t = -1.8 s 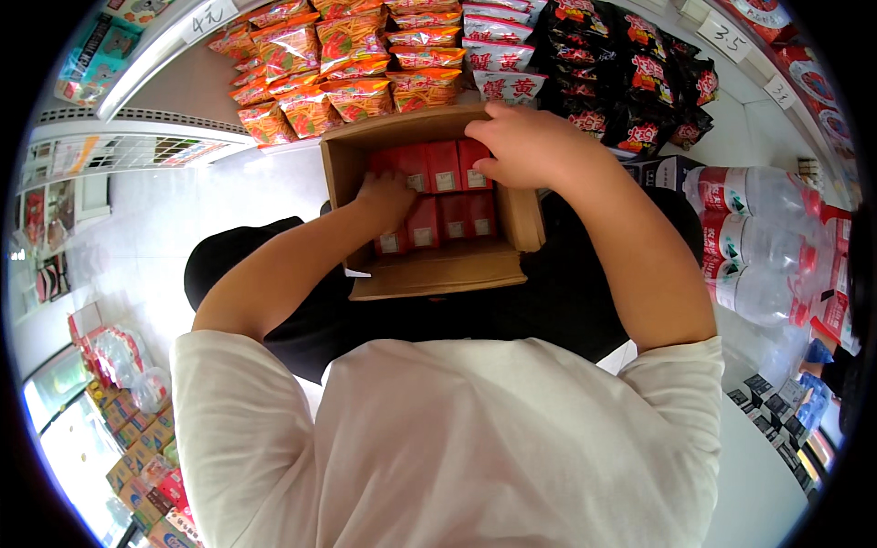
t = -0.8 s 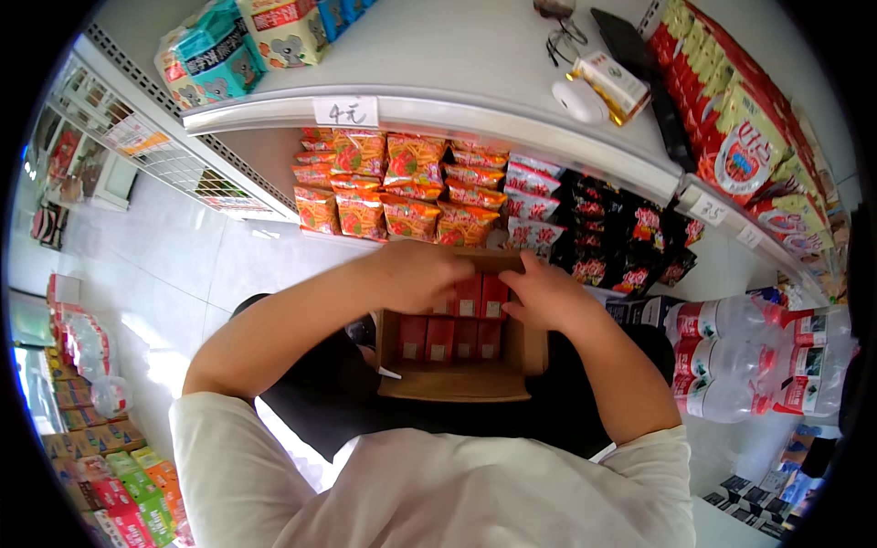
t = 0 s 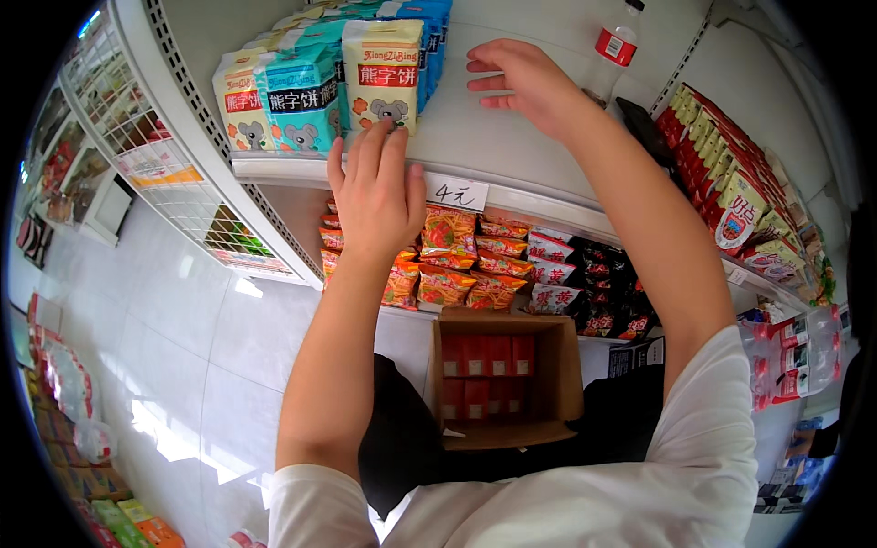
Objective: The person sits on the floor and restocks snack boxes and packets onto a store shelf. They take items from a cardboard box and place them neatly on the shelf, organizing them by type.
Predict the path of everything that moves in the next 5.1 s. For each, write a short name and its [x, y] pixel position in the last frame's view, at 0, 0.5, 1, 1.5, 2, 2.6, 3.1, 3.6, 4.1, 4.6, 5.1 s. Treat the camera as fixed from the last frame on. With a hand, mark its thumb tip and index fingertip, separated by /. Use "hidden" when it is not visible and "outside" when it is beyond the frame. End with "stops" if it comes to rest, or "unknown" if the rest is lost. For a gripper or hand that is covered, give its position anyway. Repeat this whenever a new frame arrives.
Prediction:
pair of blue biscuit packets: [437, 34] [445, 10] [445, 8] [442, 10] [448, 25] [516, 63] [512, 67] [527, 66] [611, 239] [537, 369] [511, 390]
cream koala biscuit packet: [382, 77] [391, 76] [391, 76] [391, 76] [381, 82] [389, 78] [397, 76] [394, 78] [390, 101] stops
left hand: [410, 166]/[403, 129] [422, 165]/[405, 125] [430, 168]/[409, 127] [429, 171]/[408, 127] [427, 170]/[393, 120] [430, 159]/[389, 110] [423, 151]/[390, 111] [421, 150]/[392, 113] [480, 228]/[482, 195] [503, 410]/[501, 408] [473, 419]/[486, 412]
right hand: [481, 53]/[471, 62] [459, 8]/[452, 28] [443, 2]/[410, 15] [458, 6]/[430, 19] [465, 3]/[437, 19] [549, 36]/[537, 61] [498, 42]/[497, 25] [542, 32]/[549, 34] [659, 173]/[632, 162] [542, 381]/[547, 352] [515, 419]/[519, 400]

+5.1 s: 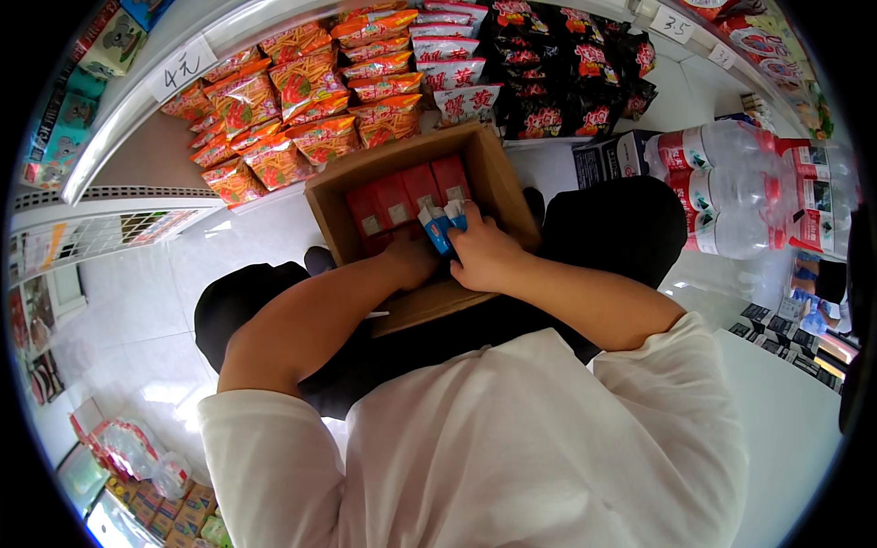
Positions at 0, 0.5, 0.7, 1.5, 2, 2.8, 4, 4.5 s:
cream koala biscuit packet: [112, 44] [112, 44] [112, 44] hidden [127, 13] outside [339, 192] [402, 241]
bunch of blue biscuit packets: [145, 11] [145, 11] [145, 11] outside outside [293, 61] [393, 174] hidden
left hand: [421, 272]/[436, 258] [411, 259]/[418, 249] [380, 194]/[385, 180] [156, 68]/[114, 62] [163, 65]/[111, 58] [137, 159]/[87, 70] [303, 197]/[352, 181] [392, 235]/[388, 220]
right hand: [459, 263]/[460, 238] [466, 234]/[467, 217] [465, 238]/[460, 215] unknown

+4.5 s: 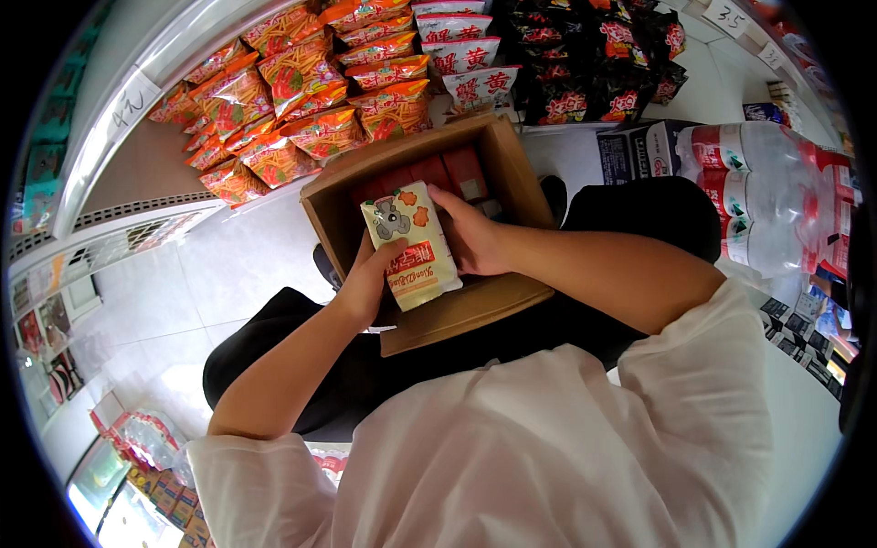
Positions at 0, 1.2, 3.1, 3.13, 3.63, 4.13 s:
cream koala biscuit packet: [411, 247] [443, 245] [408, 195] [406, 194] [385, 192] [382, 191]
bunch of blue biscuit packets: hidden [385, 236] [409, 260] stops
left hand: [400, 241]/[397, 220] [432, 248]/[427, 237] [326, 202]/[327, 176] [317, 201]/[318, 175] [320, 219]/[314, 191] [396, 237]/[382, 217]
right hand: [425, 187]/[397, 223] [436, 234]/[433, 230] [432, 192]/[455, 173] [430, 190]/[453, 173] [421, 205]/[427, 193] [419, 206]/[415, 187]

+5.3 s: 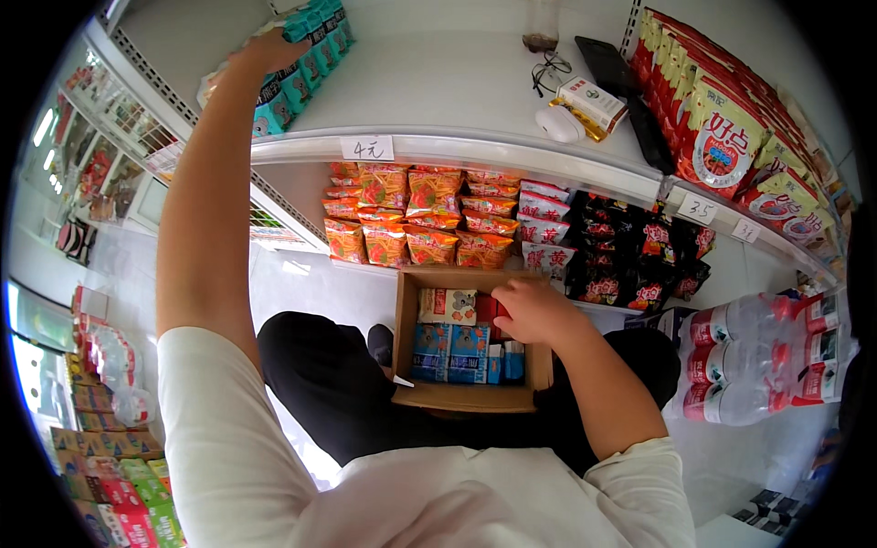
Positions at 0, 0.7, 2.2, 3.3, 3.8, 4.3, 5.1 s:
teal koala biscuit packet: [270, 110] [270, 110] [297, 97] [292, 97] [388, 311] [428, 333] [406, 319]
teal koala biscuit packet: [293, 88] [297, 88] [334, 75] [351, 81] [447, 343] [463, 345] [497, 306]
teal koala biscuit packet: [311, 68] [311, 68] [364, 53] [414, 49] [414, 49] hidden hidden
left hand: [303, 45]/[281, 27] [307, 39]/[277, 27] [339, 47]/[315, 24] [298, 26]/[286, 2] [408, 312]/[399, 243] [431, 322]/[426, 280] [404, 309]/[402, 286]
right hand: [499, 323]/[504, 302] [493, 333]/[499, 313] [497, 326]/[496, 303] [489, 320]/[493, 306] [450, 337]/[452, 252] [447, 379]/[459, 329] [520, 314]/[526, 300]

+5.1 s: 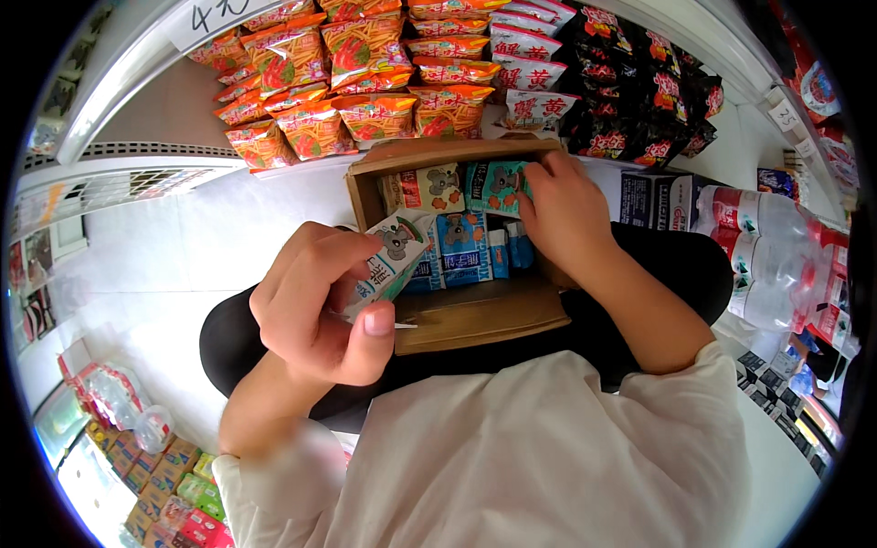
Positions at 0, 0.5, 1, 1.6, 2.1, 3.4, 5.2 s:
teal koala biscuit packet: [384, 263] [391, 271] [418, 265] [460, 262] [430, 282] [405, 260] [399, 208]
left hand: [391, 299]/[367, 240] [394, 295]/[369, 257] [390, 251]/[385, 240] [428, 211]/[422, 215] [397, 160]/[411, 178] [419, 163]/[418, 162] [449, 226]/[454, 194]
right hand: [530, 195]/[536, 175] [481, 222]/[499, 179] [481, 226]/[508, 179] [476, 228]/[497, 177] [436, 296]/[437, 217] [391, 256]/[402, 205] [472, 222]/[481, 163]

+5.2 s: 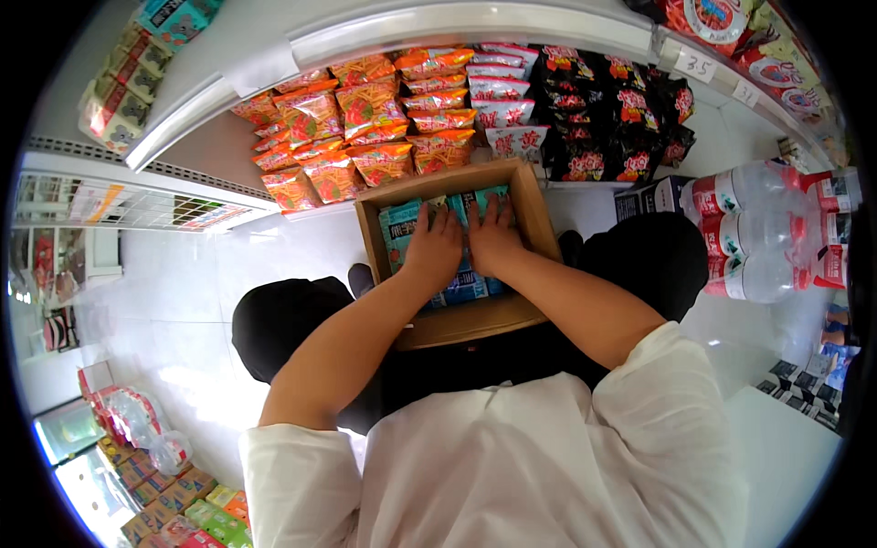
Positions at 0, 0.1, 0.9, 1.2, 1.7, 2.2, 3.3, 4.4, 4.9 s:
teal koala biscuit packet: [173, 19] [173, 19] [173, 19] [173, 19] [208, 15] [202, 33] [161, 84] [471, 271] [459, 230]
pair of teal biscuit packets: hidden hidden outside outside outside outside hidden [241, 209] [322, 206]
left hand: [450, 252]/[452, 223] [449, 252]/[451, 221] [225, 0]/outside unknown
right hand: [472, 250]/[476, 197] [477, 252]/[481, 204] [501, 155]/[495, 130] [493, 170]/[488, 150] [494, 172]/[493, 154] [485, 190]/[483, 172] [293, 184]/[281, 138] [481, 266]/[485, 258] [471, 249]/[483, 239]

